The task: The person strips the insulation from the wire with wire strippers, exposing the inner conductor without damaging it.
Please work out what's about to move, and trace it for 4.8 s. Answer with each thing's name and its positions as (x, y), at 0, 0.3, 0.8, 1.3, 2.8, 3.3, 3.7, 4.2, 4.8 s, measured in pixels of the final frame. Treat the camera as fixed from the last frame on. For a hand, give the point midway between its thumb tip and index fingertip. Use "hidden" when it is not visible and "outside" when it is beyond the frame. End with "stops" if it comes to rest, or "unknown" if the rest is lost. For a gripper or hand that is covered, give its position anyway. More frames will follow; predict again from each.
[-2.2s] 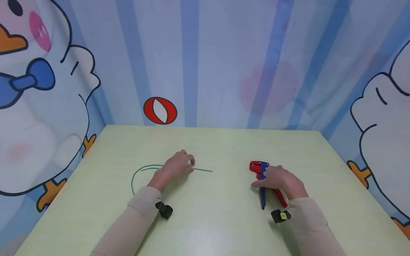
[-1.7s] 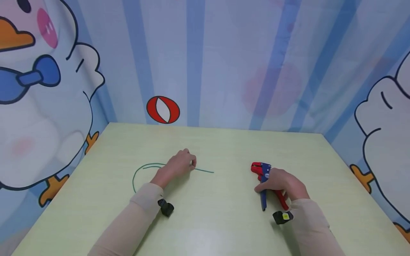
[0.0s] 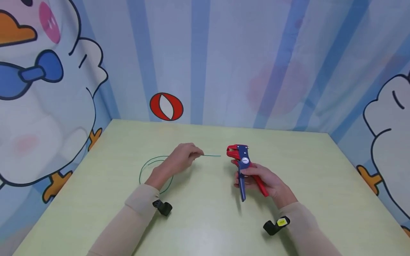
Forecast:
red and blue wire strippers: (245, 168) (243, 169) (238, 172) stops
right hand: (234, 164) (231, 170) (226, 173) (224, 177) stops

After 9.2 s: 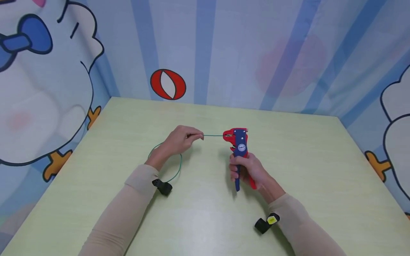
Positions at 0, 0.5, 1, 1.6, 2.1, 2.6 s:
green wire: (162, 143) (161, 143) (160, 143) (148, 140) (152, 145) (151, 150)
red and blue wire strippers: (242, 154) (241, 155) (241, 154) (261, 147) (260, 155) (258, 158)
left hand: (203, 137) (202, 137) (201, 137) (190, 136) (192, 139) (190, 144)
right hand: (229, 157) (228, 158) (229, 158) (248, 148) (249, 154) (252, 157)

